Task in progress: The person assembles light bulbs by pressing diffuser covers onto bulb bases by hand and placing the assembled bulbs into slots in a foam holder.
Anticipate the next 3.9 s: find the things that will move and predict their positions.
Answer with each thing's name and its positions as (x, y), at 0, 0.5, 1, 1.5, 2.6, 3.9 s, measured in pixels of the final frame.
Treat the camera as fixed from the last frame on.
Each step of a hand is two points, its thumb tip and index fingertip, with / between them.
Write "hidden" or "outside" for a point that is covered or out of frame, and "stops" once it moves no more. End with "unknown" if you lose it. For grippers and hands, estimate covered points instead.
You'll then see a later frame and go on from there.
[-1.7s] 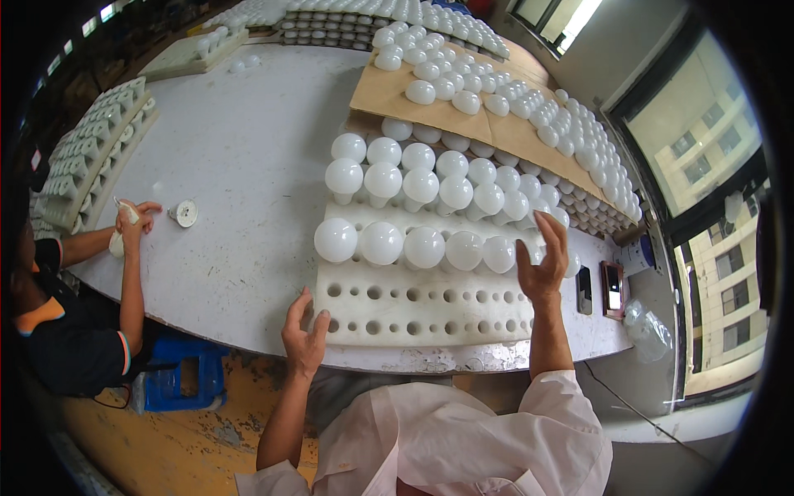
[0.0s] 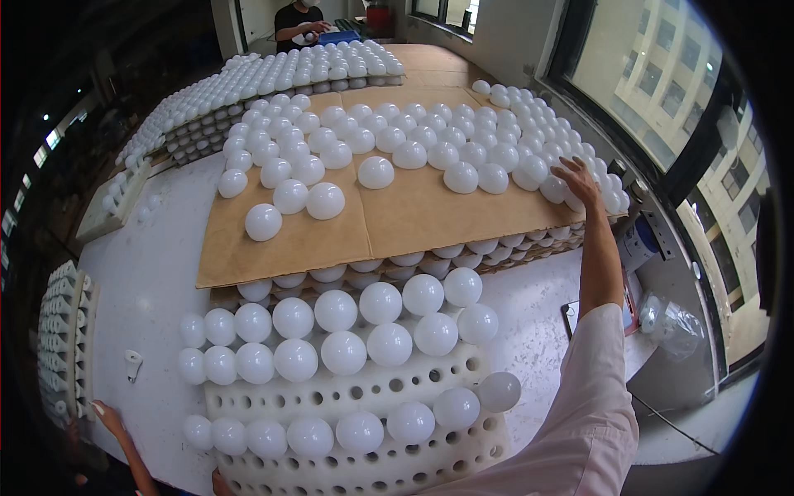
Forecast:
white diffuser cover: (555, 188) (499, 200) (448, 204) (396, 218) (505, 370) (404, 475)
white LED bulb base: (133, 365) (133, 365) (133, 365) (133, 365) (133, 363) outside
left hand: (238, 481)/(219, 469) (237, 482)/(226, 468) (223, 475)/(233, 464) (221, 471)/(234, 461) (140, 372)/(137, 373) outside/(359, 493)
right hand: (555, 176)/(561, 162) (486, 176)/(488, 152) (429, 180)/(430, 152) (411, 226)/(405, 192) (491, 418)/(495, 335) outside/(375, 469)

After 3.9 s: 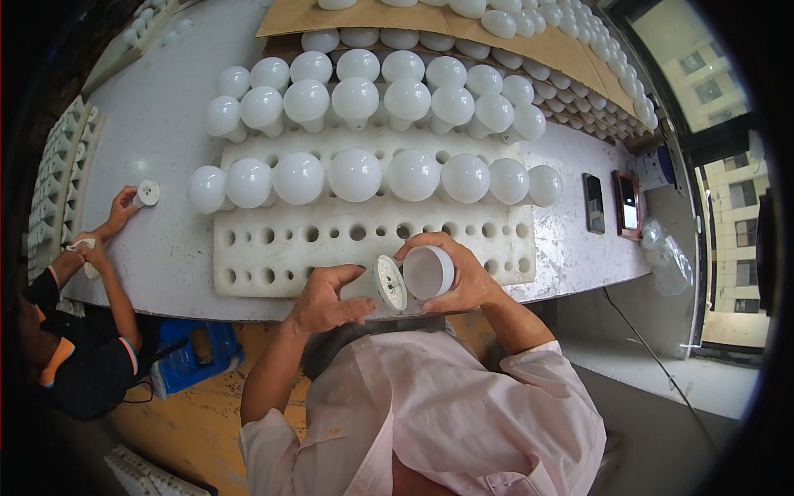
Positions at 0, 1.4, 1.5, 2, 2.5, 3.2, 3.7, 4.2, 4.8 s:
white diffuser cover: (428, 272) (403, 296) (403, 298) (396, 294) (359, 278) (204, 239) stops
white LED bulb base: (376, 284) (367, 296) (366, 297) (364, 291) (343, 283) (231, 244) hidden hidden hidden
white diffuser cover: (499, 22) (499, 22) (499, 22) (499, 22) (499, 22) (499, 22) (515, 31) (523, 48) (538, 108)
white LED bulb base: (146, 193) (146, 193) (146, 193) (146, 193) (146, 193) (146, 193) (146, 193) (90, 193) (88, 232)
left hand: (375, 305)/(375, 288) (388, 308)/(381, 280) (388, 310)/(380, 286) (387, 301)/(374, 294) (386, 310)/(351, 248) (207, 250)/(193, 227) (175, 237)/(174, 226) (124, 197)/(123, 220) (150, 252)/(149, 238)
right hand: (423, 314)/(408, 244) (384, 314)/(367, 283) (382, 316)/(367, 290) (381, 307)/(371, 287) (371, 303)/(351, 248) (435, 233)/(427, 196) (508, 38)/(524, 17) (520, 50)/(528, 32) (548, 121)/(537, 77)

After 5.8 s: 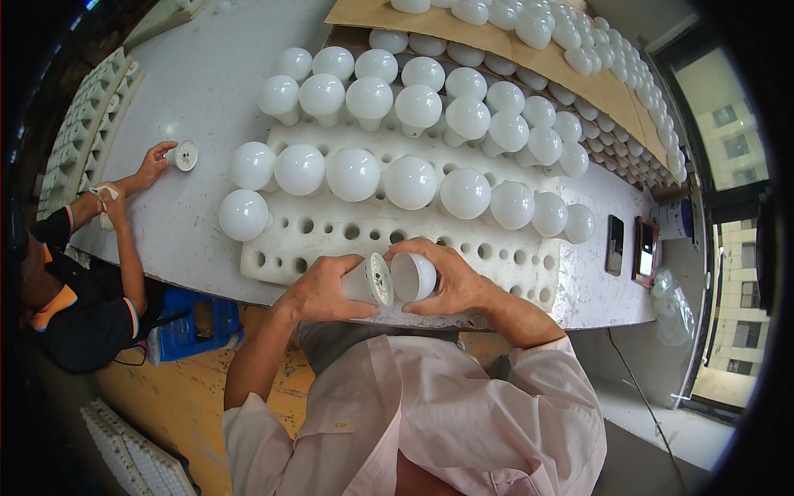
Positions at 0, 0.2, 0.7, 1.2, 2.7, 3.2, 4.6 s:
white diffuser cover: (413, 277) (410, 278) (401, 287) (400, 300) (235, 266) stops
white LED bulb base: (368, 280) (369, 280) (367, 288) (369, 296) hidden (256, 261) (257, 260)
left hand: (371, 312)/(371, 278) (372, 314)/(372, 279) (378, 317)/(371, 283) (392, 318)/(381, 293) (259, 278)/(230, 255) (239, 285)/(226, 257) (223, 228)/(220, 223)
right hand: (408, 311)/(393, 250) (405, 312)/(389, 251) (395, 318)/(379, 254) (385, 311)/(369, 290) (397, 279)/(387, 253) (392, 282)/(383, 259) (573, 70)/(590, 59)

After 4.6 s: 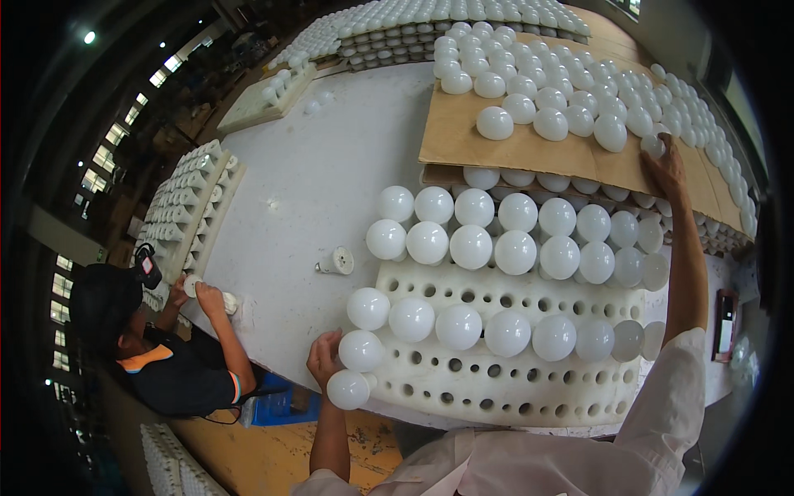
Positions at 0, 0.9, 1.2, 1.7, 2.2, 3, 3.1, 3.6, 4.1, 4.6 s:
white diffuser cover: (654, 145) (677, 281) (597, 382) (510, 397) (512, 400) (504, 408) (504, 408) (509, 417) (510, 416) (507, 403)
white LED bulb base: (336, 262) (283, 317) (276, 407) (452, 416) (474, 409) (477, 411) (477, 411) (481, 417) (485, 414) (484, 402)
left hand: (333, 341)/(330, 334) (297, 316)/(293, 307) (289, 399)/(282, 380) (460, 434)/(459, 403) (477, 431)/(477, 396) (482, 431)/(481, 398) (482, 431)/(481, 398) (495, 433)/(495, 400) (499, 436)/(487, 409) (503, 427)/(490, 399)
right hand: (645, 151)/(657, 131) (695, 303)/(671, 236) (589, 431)/(590, 350) (508, 423)/(491, 379) (508, 426)/(493, 379) (499, 432)/(482, 381) (499, 432)/(482, 381) (490, 431)/(480, 412) (491, 426)/(487, 413) (493, 418)/(488, 388)

